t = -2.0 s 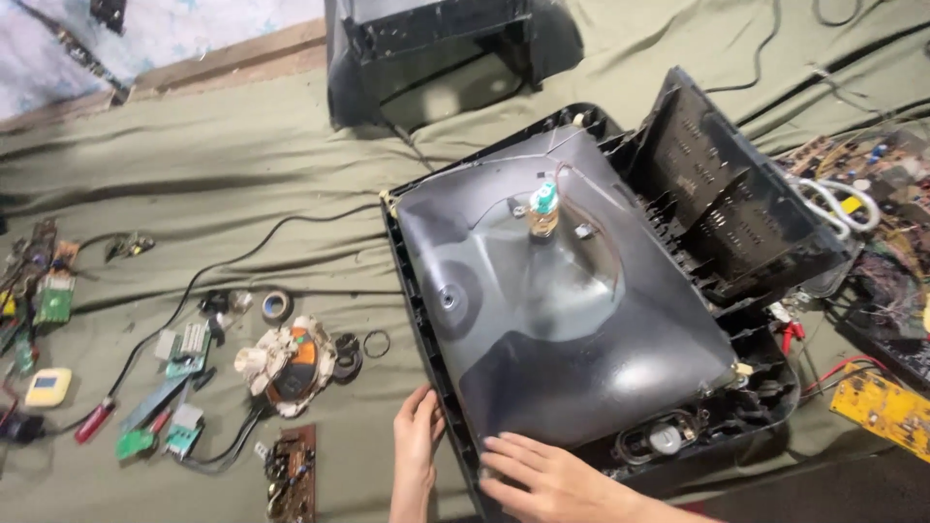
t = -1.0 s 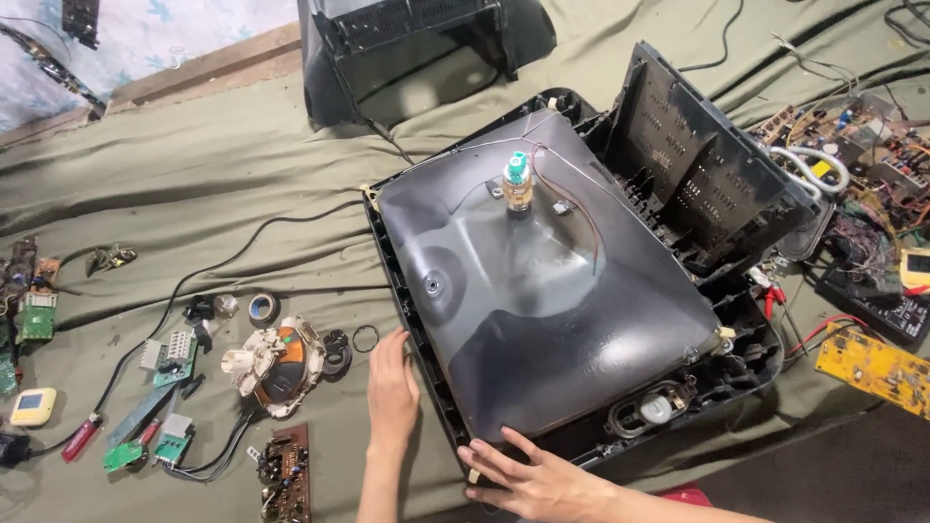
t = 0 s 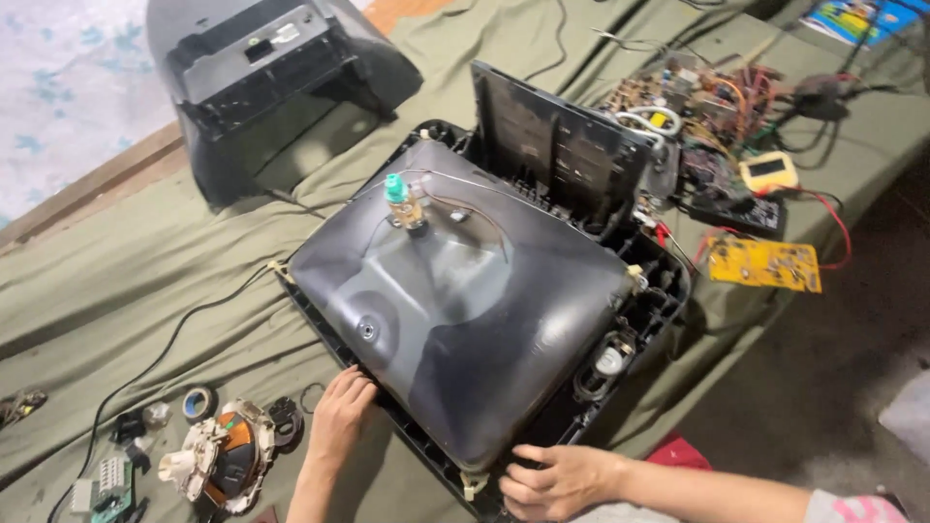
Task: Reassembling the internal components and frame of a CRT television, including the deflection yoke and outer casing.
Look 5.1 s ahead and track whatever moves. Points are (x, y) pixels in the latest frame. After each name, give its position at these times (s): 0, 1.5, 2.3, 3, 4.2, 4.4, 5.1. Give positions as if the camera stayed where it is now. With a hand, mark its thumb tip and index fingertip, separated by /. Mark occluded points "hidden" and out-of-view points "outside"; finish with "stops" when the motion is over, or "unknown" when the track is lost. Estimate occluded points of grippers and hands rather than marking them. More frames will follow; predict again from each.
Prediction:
CRT television tube in black front frame: (453, 298) (451, 332) (429, 348) (423, 348) (426, 346) (427, 344) (435, 338)
small copper-colored circuit board: hidden (606, 133) (606, 133) (606, 133) (567, 123) (568, 124) (577, 191)
left hand: (372, 396)/(375, 393) (433, 475)/(399, 459) (434, 498)/(388, 486) (428, 493)/(393, 485) (436, 507)/(398, 474) (439, 507)/(398, 475) (449, 502)/(398, 474)
right hand: (521, 513)/(504, 501) (579, 508)/(566, 505) (577, 501)/(569, 495) (572, 196)/(559, 177) (572, 191)/(564, 173) (573, 190)/(566, 182) (621, 448)/(585, 470)

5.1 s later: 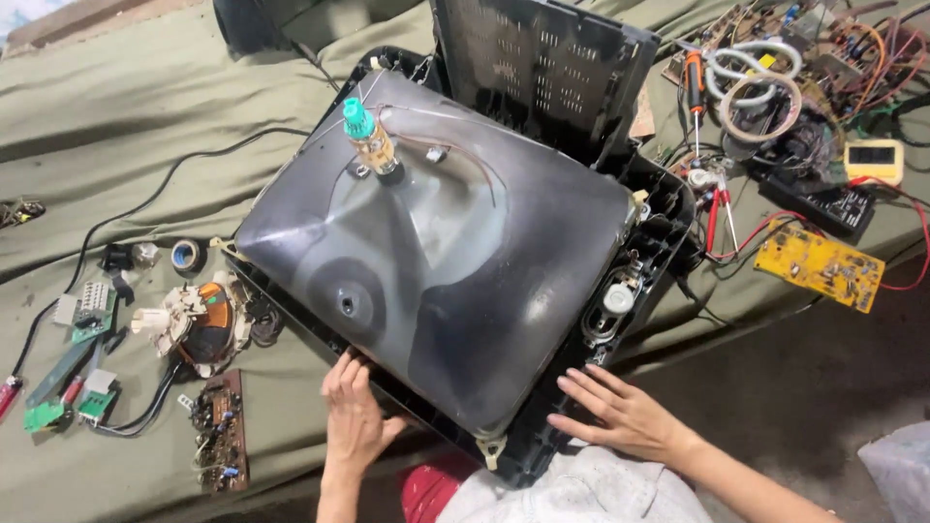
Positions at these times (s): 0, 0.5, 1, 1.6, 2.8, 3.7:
CRT television tube in black front frame: (436, 247) (437, 250) (440, 248) (465, 242) (450, 242) (445, 232)
left hand: (411, 407)/(368, 369) (446, 418)/(426, 384) (432, 402)/(441, 378) (500, 390)/(508, 370) (369, 350)/(337, 319) (368, 352)/(337, 355)
right hand: (598, 405)/(554, 416) (515, 433)/(494, 437) (509, 432)/(481, 452) (571, 411)/(540, 431) outside outside/(498, 17)

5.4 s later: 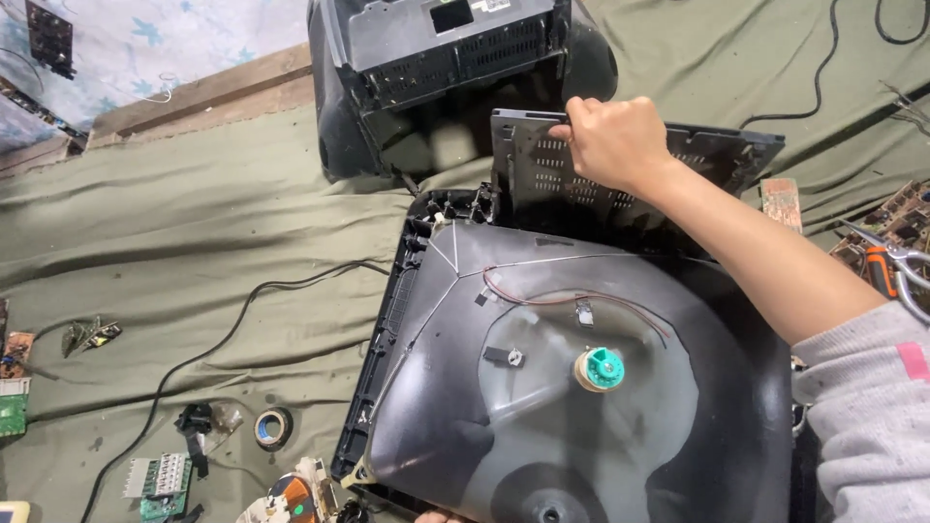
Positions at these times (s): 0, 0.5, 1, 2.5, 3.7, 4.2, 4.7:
CRT television tube in black front frame: (581, 389) (610, 365) (588, 350) (614, 351) stops
dark gray plastic TV rear casing: (453, 61) (453, 61) (453, 61) (448, 30) (233, 37) (187, 117) (181, 125)
right hand: (556, 129)/(584, 121) (536, 116)/(569, 116) (525, 119)/(552, 114) (530, 10)/outside outside (460, 70)/outside (432, 91)/(428, 0)

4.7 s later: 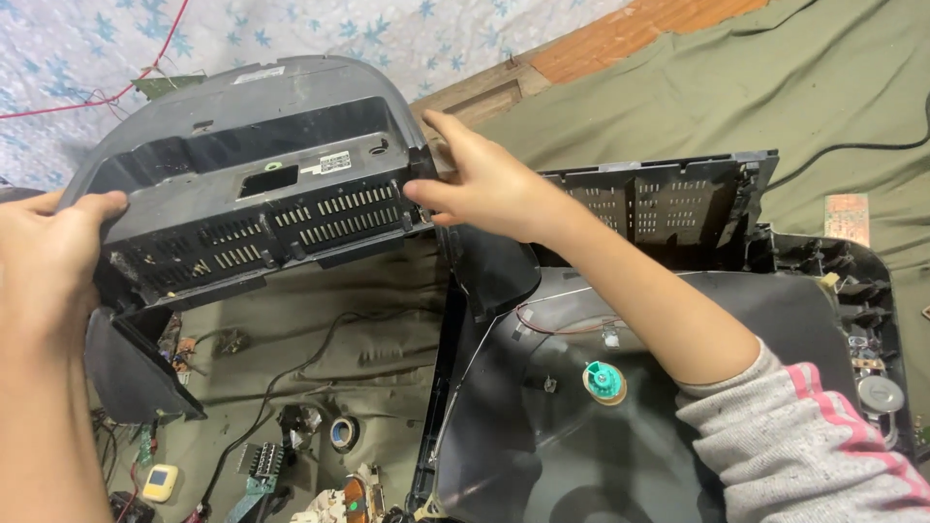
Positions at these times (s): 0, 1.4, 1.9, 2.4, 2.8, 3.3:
dark gray plastic TV rear casing: (276, 200) (270, 244) (286, 209) (333, 194) (310, 191) (316, 190)
left hand: (125, 195)/(118, 189) (184, 272)/(182, 272) (203, 256)/(194, 267) (254, 232)/(250, 234) (226, 227)/(207, 224) (430, 233)/(434, 186)
right hand: (408, 189)/(420, 116) (392, 241)/(352, 158) (410, 191)/(371, 124) (444, 208)/(422, 157) (535, 273)/(515, 251) outside/(830, 475)

